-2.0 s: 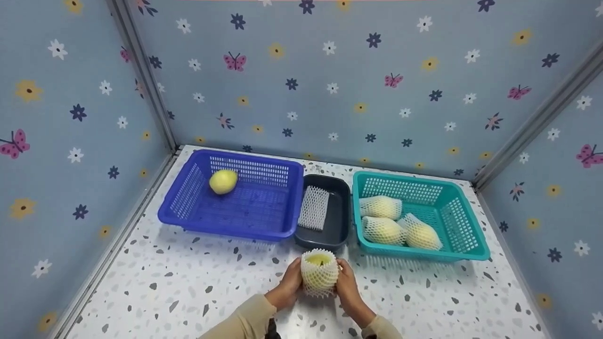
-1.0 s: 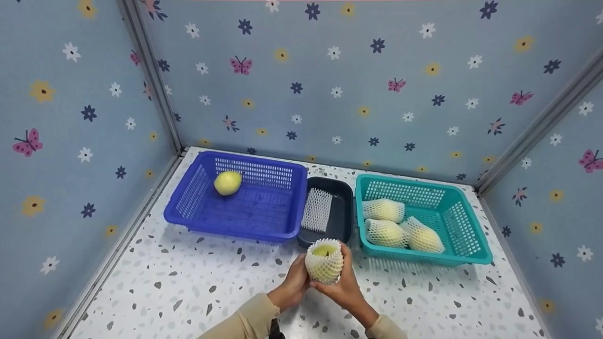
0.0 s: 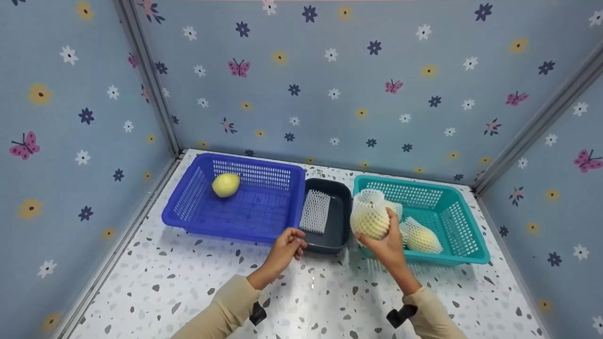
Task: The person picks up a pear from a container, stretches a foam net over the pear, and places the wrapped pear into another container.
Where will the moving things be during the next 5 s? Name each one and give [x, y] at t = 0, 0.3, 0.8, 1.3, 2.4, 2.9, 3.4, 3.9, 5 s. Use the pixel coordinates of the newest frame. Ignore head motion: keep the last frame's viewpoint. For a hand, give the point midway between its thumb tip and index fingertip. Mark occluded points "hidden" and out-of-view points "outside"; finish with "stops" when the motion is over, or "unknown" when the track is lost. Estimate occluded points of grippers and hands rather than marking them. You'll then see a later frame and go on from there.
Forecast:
yellow pear in white foam net: [369, 217] [396, 201] [425, 196] [438, 207] [434, 214] [433, 214] [442, 220] stops
left hand: [296, 234] [285, 222] [276, 224] [276, 224] [275, 225] [274, 225] [276, 225] [275, 226] [270, 220]
right hand: [362, 216] [389, 201] [419, 197] [436, 209] [436, 215] [435, 211] [417, 203] [377, 222] [358, 241]

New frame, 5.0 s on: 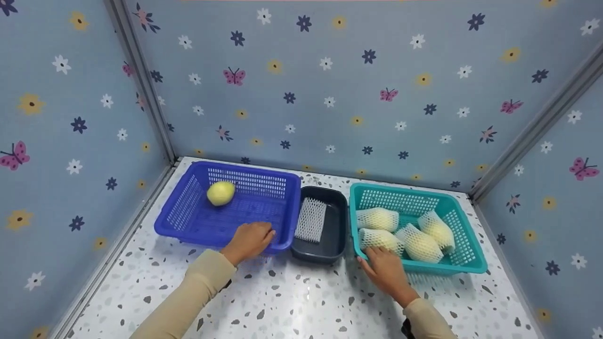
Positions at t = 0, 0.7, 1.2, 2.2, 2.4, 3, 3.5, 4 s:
yellow pear: [220, 193] [226, 191] [225, 191] [232, 197] [234, 199] [235, 193] [253, 194] [285, 214]
left hand: [264, 229] [219, 180] [213, 187] [220, 186] [223, 191] [229, 194] [249, 194] [280, 210]

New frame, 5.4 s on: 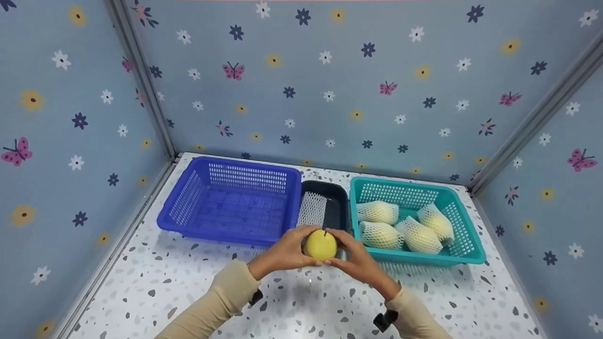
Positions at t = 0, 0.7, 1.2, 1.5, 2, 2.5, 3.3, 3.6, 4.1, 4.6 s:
yellow pear: [320, 246] [318, 265] [319, 271] stops
left hand: [316, 242] [315, 260] [315, 269] [312, 268] stops
right hand: [319, 241] [315, 259] [313, 266] [311, 265] [311, 265] [314, 235] [306, 216] [305, 219] [307, 224] [310, 222]

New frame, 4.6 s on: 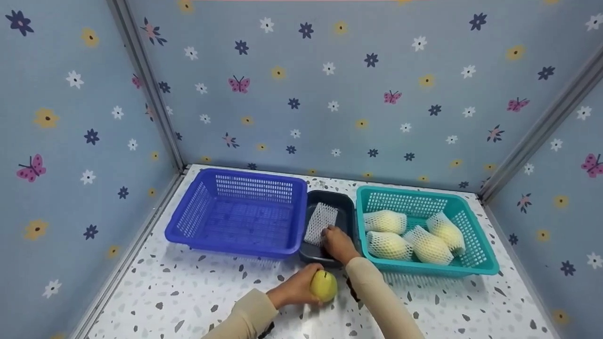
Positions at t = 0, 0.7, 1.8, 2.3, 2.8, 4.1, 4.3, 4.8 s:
white foam net sleeve: [320, 223] [327, 221] [339, 240] [342, 251] [340, 255] [327, 262] [327, 259] [325, 269]
left hand: [316, 282] [316, 282] [315, 281] [313, 260] [311, 244] [319, 247] [315, 248] [312, 254]
right hand: [317, 233] [326, 224] [351, 235] [354, 246] [355, 249] [333, 252] [334, 250] [331, 254]

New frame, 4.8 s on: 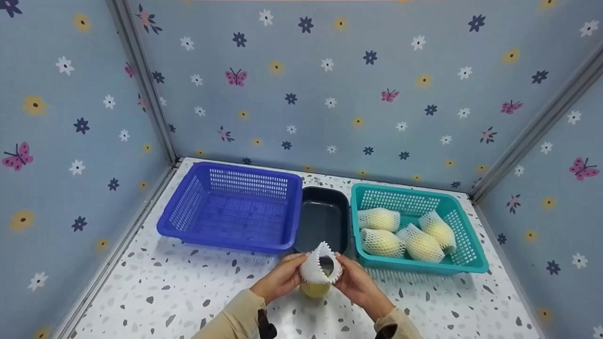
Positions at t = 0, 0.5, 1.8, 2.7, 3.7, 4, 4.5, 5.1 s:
yellow pear: [316, 285] [316, 285] [317, 283] [318, 271] [321, 272] [321, 274] [318, 272] [323, 271]
white foam net sleeve: [319, 266] [317, 273] [316, 280] [316, 270] [319, 273] [319, 276] [318, 273] [323, 270]
left hand: [306, 250] [302, 256] [294, 262] [295, 251] [300, 253] [301, 254] [301, 256] [308, 260]
right hand: [326, 251] [322, 262] [325, 269] [324, 259] [323, 261] [322, 261] [324, 259] [317, 267]

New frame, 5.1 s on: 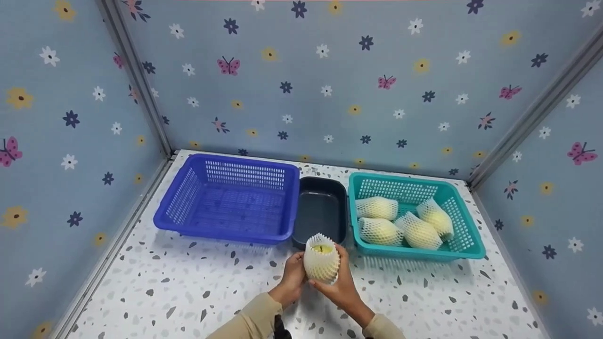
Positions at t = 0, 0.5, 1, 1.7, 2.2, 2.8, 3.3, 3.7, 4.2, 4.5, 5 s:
yellow pear: [321, 261] [327, 253] [366, 219] [419, 191] [415, 191] [406, 198] [402, 205] [406, 204] stops
white foam net sleeve: [321, 260] [326, 249] [364, 215] [416, 187] [411, 188] [403, 196] [399, 203] [401, 202] stops
left hand: [306, 250] [308, 245] [301, 235] [270, 219] [268, 224] [265, 227] [266, 225] [265, 226] [269, 219] [278, 219] [281, 227]
right hand: [315, 257] [321, 249] [357, 216] [409, 187] [410, 189] [402, 195] [397, 200] [405, 196] [400, 195] [384, 208] [380, 229]

